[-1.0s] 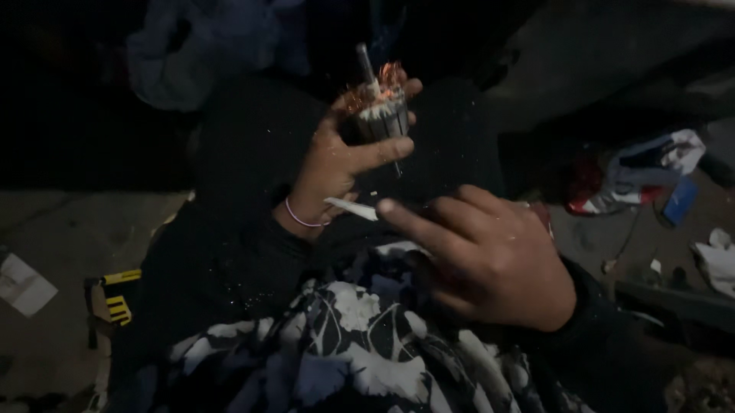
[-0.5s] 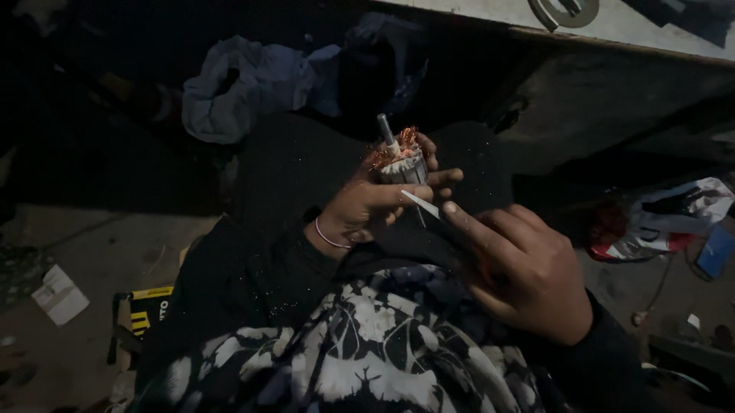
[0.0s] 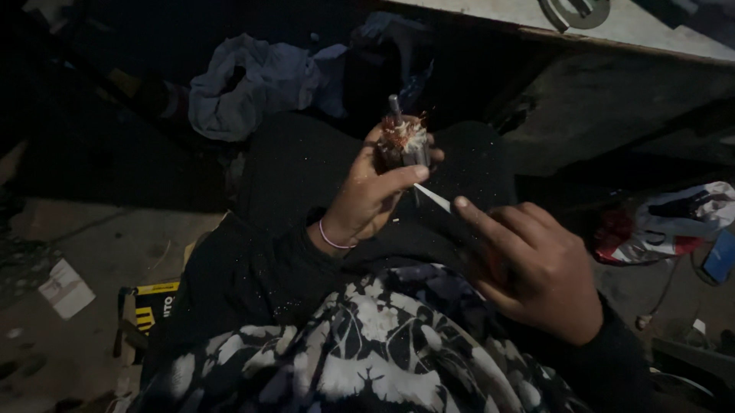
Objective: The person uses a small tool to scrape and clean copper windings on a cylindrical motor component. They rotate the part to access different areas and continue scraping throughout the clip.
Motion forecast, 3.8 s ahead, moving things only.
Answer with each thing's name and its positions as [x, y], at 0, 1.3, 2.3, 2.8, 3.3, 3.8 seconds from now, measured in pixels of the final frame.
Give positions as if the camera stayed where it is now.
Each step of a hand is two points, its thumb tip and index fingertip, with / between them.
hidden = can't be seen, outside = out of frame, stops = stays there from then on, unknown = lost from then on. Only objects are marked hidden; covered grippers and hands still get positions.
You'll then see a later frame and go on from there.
cylindrical motor armature with copper windings: [405, 146] [412, 167] [414, 178] [430, 197] [433, 218] [432, 212]
small scraping blade with orange handle: [462, 218] [465, 215] [483, 219] [456, 230] [500, 256] [482, 241]
left hand: [419, 172]/[415, 121] [442, 176]/[427, 134] [442, 223]/[419, 136] [452, 238]/[450, 182] [450, 258]/[460, 203] [451, 252]/[463, 198]
right hand: [467, 266]/[461, 200] [477, 261]/[464, 208] [501, 258]/[480, 207] [477, 263]/[451, 215] [527, 284]/[499, 252] [513, 287]/[478, 239]

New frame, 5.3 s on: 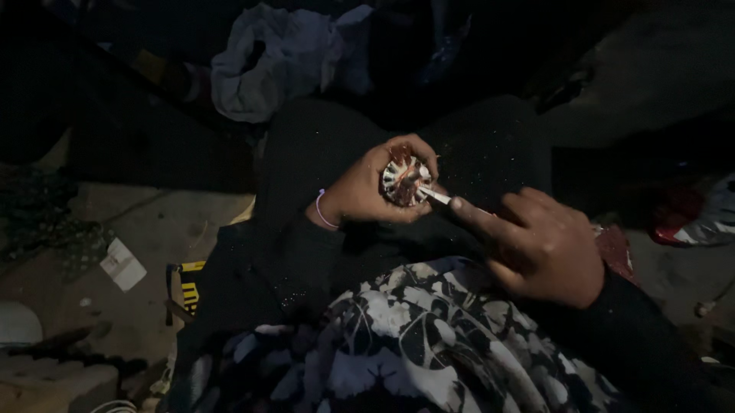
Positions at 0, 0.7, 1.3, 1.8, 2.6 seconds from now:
cylindrical motor armature with copper windings: [405, 181] [401, 201] [408, 192] [399, 177] [376, 125]
small scraping blade with orange handle: [462, 206] [456, 221] [459, 213] [469, 208] [487, 150]
left hand: [427, 215]/[434, 173] [421, 236]/[429, 192] [432, 224]/[435, 184] [426, 203]/[422, 163] [344, 114]/[384, 112]
right hand: [494, 251]/[458, 206] [491, 257]/[454, 221] [491, 243]/[454, 210] [477, 233]/[448, 187] [474, 169]/[480, 123]

